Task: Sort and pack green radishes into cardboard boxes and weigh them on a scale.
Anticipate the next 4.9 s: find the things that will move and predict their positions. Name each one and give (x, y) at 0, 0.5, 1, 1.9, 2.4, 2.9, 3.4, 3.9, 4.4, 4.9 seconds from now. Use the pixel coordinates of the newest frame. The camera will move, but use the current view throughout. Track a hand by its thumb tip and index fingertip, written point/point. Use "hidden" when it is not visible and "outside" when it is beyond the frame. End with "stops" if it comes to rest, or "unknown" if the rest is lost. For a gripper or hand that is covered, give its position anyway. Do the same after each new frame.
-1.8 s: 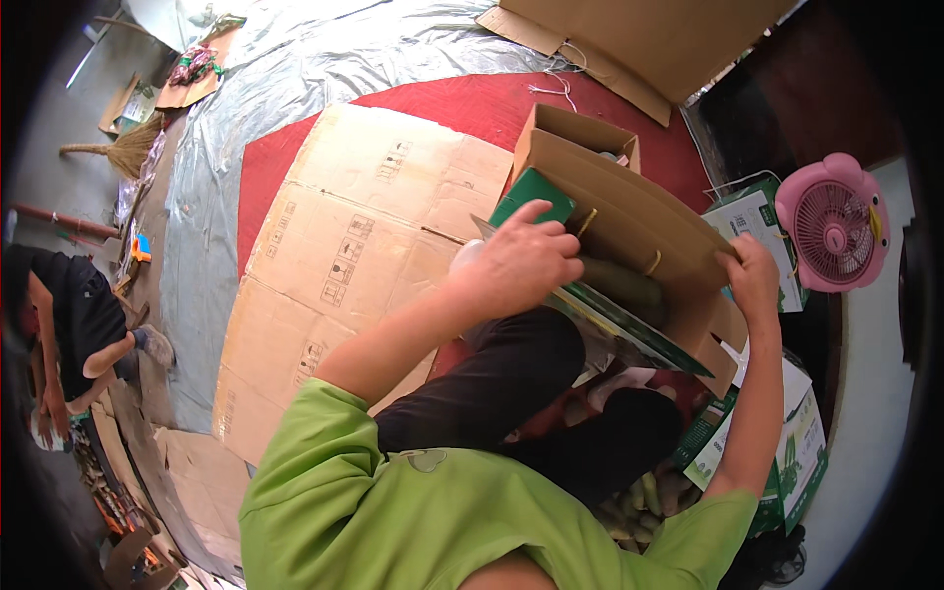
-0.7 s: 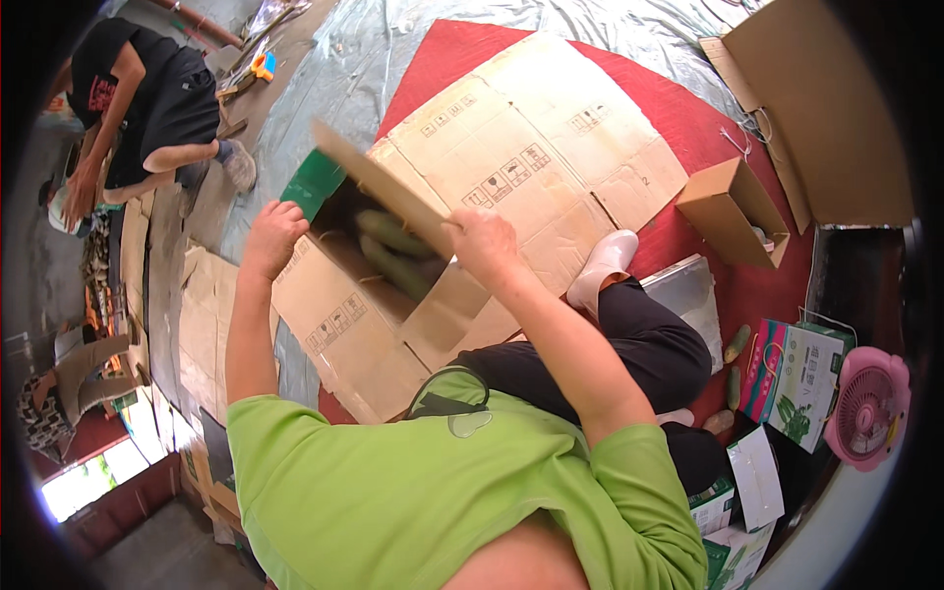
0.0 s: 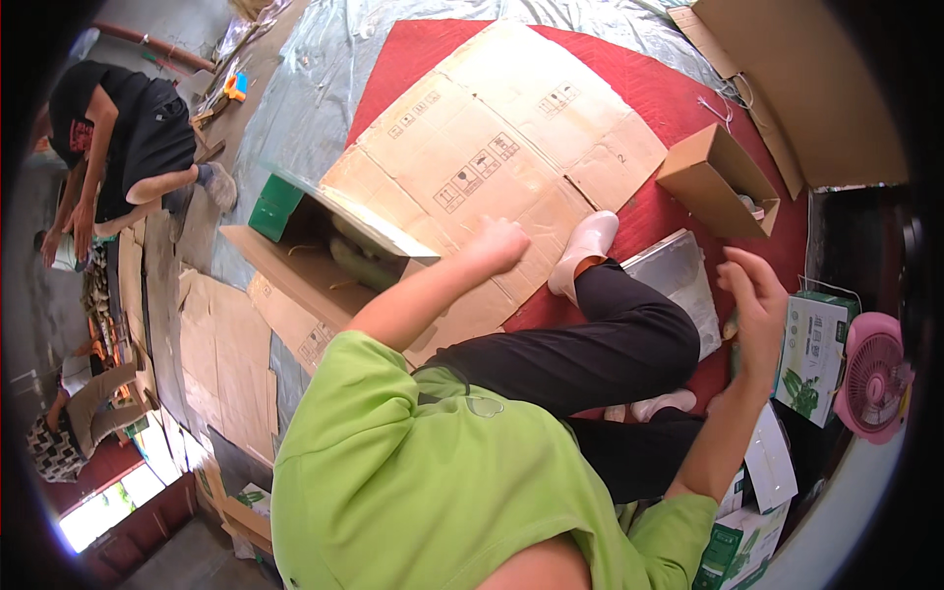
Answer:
green and white radish carton with yellow handles: (745, 546) (745, 546) (745, 546) (745, 546) (741, 552) (741, 548) (737, 563) (741, 567) (781, 364) (734, 344)
left hand: (507, 258)/(508, 251) (427, 288)/(432, 273) (375, 296)/(396, 289) (718, 274)/(730, 271) (708, 353)/(719, 353) (697, 335)/(707, 334) (688, 336)/(696, 336) (697, 336)/(701, 333) (708, 319)/(714, 314) (727, 323)/(764, 316)
right hand: (731, 267)/(727, 251) (737, 358)/(737, 348) (719, 340)/(718, 333) (744, 517)/(747, 514) (702, 574)/(701, 571) (708, 583)/(706, 569) outside outside (784, 464)/(795, 457) (719, 435)/(718, 423)

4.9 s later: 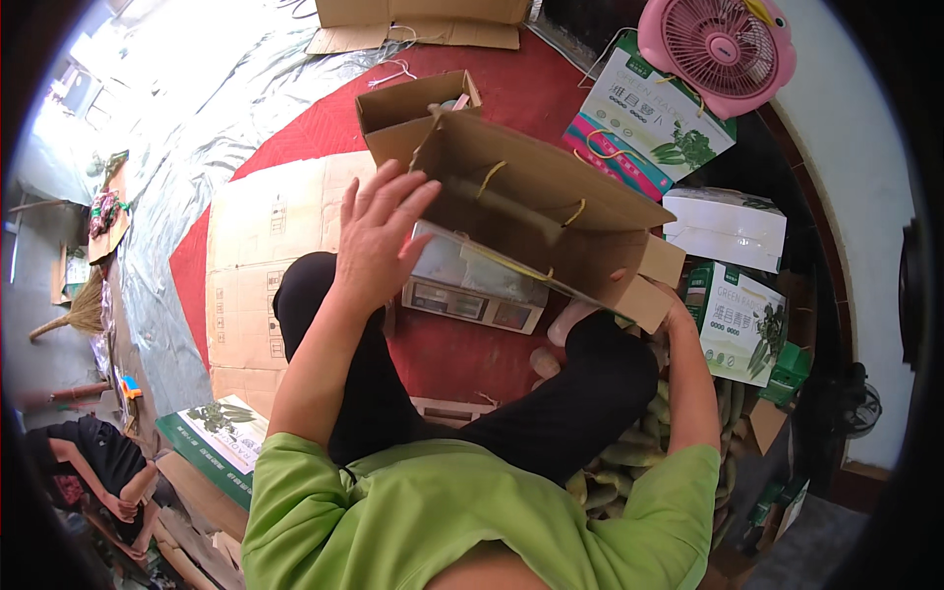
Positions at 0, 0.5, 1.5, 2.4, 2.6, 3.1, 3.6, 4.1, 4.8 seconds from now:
green and white radish carton with yellow handles: (534, 214) (519, 220) (504, 214) (518, 221) stops
green radish: hidden hidden hidden (628, 457) (626, 461) (680, 395) (545, 214) (542, 276) hidden
left hand: (426, 233)/(435, 187) (422, 241)/(435, 235) (406, 260)/(424, 240) (417, 239)/(429, 232) (420, 247)/(436, 240) (418, 257)/(437, 247) (410, 263)/(429, 253) (410, 256)/(425, 249) (396, 231)/(406, 222)
right hand: (627, 285)/(617, 277) (631, 276)/(622, 269) (585, 395)/(588, 387) (630, 459)/(634, 470) (625, 452)/(630, 462) (677, 400)/(695, 394) (571, 250)/(569, 194) (520, 268)/(511, 240) (589, 447)/(592, 441)

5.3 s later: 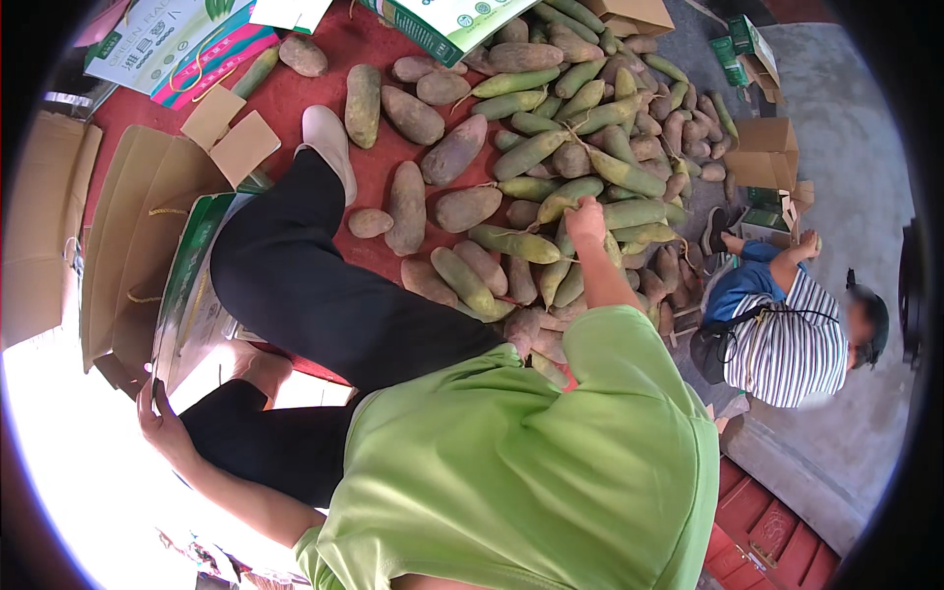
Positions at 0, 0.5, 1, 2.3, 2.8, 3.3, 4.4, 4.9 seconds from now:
green radish: (568, 199) (573, 199) (545, 151) hidden hidden hidden (188, 315) (188, 315)
green radish: hidden hidden hidden (563, 198) (563, 198) (569, 196) (335, 60) (162, 282)
left hand: (157, 386)/(152, 378) (164, 388)/(156, 373) (176, 388)/(168, 368) (163, 381)/(159, 371) (160, 377)/(157, 368) (161, 383)/(158, 371) (178, 391)/(174, 375) (182, 389)/(171, 373)
right hand: (563, 210)/(576, 199) (560, 223)/(579, 209) (554, 144)/(563, 111) (259, 125)/(256, 103) (533, 229)/(536, 231) (540, 213)/(537, 217) outside/(380, 4) (122, 289)/(132, 275)

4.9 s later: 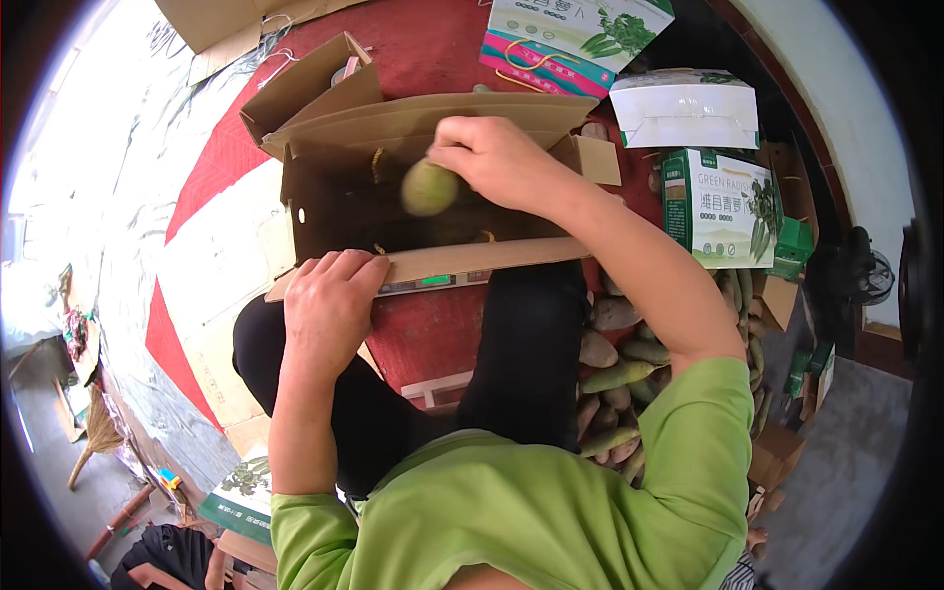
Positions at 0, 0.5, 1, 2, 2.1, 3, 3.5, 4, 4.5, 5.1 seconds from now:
green radish: (429, 186) (440, 208) (440, 208) (440, 208) (440, 208) hidden hidden hidden hidden hidden
green radish: (617, 378) (617, 378) (617, 378) (625, 360) (629, 352) (468, 228) (451, 229) stops
left hand: (368, 286)/(381, 265) (355, 272)/(370, 256) (354, 252)/(359, 243) (369, 284)/(378, 266) (369, 285)/(379, 266) (383, 301)/(386, 276) (385, 309)/(386, 272) (386, 305)/(388, 270) (353, 269)/(361, 254) (337, 242)/(339, 217)
right hand: (444, 157)/(453, 159) (654, 209)/(649, 200) (595, 405)/(595, 407) (622, 354)/(642, 349) (627, 349)/(646, 341) (478, 231)/(456, 204) (451, 221)/(466, 200) (420, 225)/(424, 203) (656, 186)/(642, 152) (620, 438)/(619, 440)

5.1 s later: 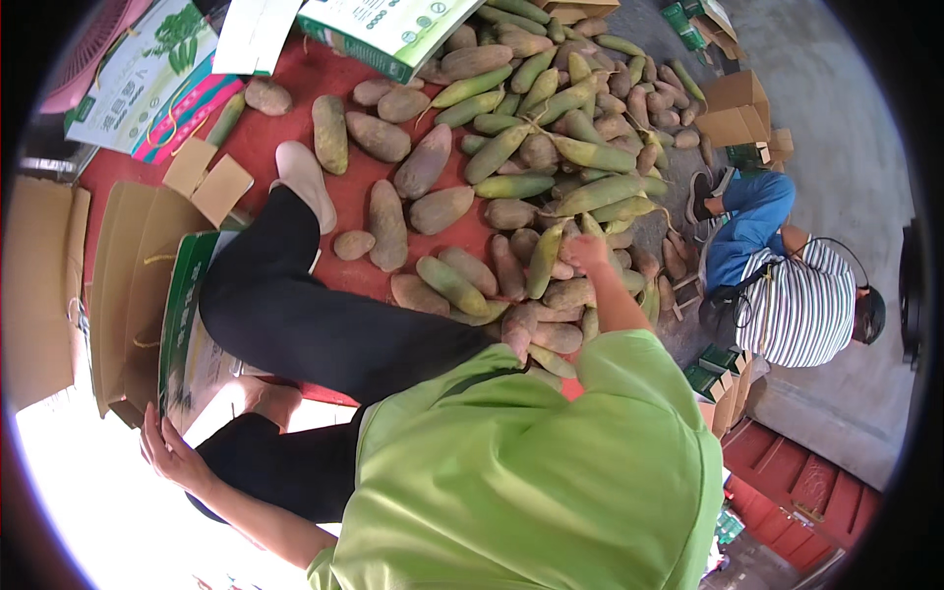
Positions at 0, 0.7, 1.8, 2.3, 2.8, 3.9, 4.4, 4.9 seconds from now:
green radish: (544, 260) (528, 234) (203, 264) (203, 264) (203, 264) (203, 264) hidden hidden
green radish: (597, 195) (597, 195) (597, 195) (597, 195) (604, 190) (478, 91) (110, 328) hidden
left hand: (159, 419)/(148, 407) (174, 416)/(158, 402) (186, 415)/(168, 405) (165, 414)/(158, 399) (160, 419)/(149, 402) (180, 413)/(166, 402) (173, 402)/(158, 397) (174, 400)/(160, 394)
right hand: (563, 240)/(568, 241) (513, 240)/(531, 226) (158, 255)/(135, 237) (433, 240)/(431, 231) (571, 207)/(562, 191) (492, 89)/(499, 49) (94, 273)/(72, 226) (185, 163)/(185, 148)

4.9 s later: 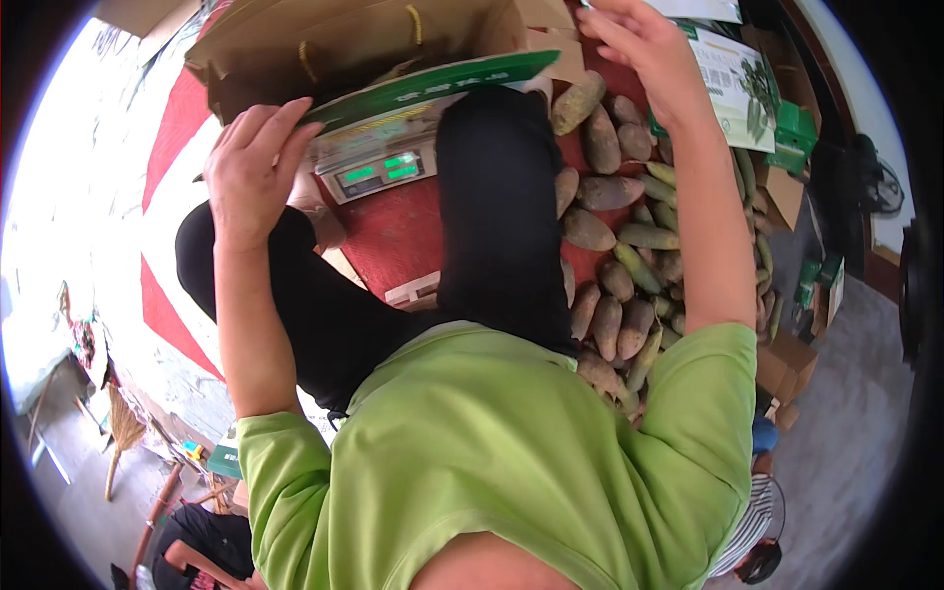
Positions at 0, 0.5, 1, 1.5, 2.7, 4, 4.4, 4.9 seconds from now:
green radish: hidden (693, 287) (658, 356) (655, 335) outside hidden hidden hidden
left hand: (309, 128)/(304, 107) (264, 114)/(271, 93) (285, 116)/(295, 95) (291, 123)/(285, 100) (305, 157)/(296, 134) (234, 116)/(242, 94) (228, 119)/(236, 98) (224, 118)/(228, 95)
right hand: (593, 20)/(589, 9) (684, 287)/(687, 284) (650, 366)/(660, 362) (639, 348)/(661, 347) (426, 2)/outside (576, 311)/(574, 309) (603, 313)/(604, 309) (685, 358)/(683, 368)

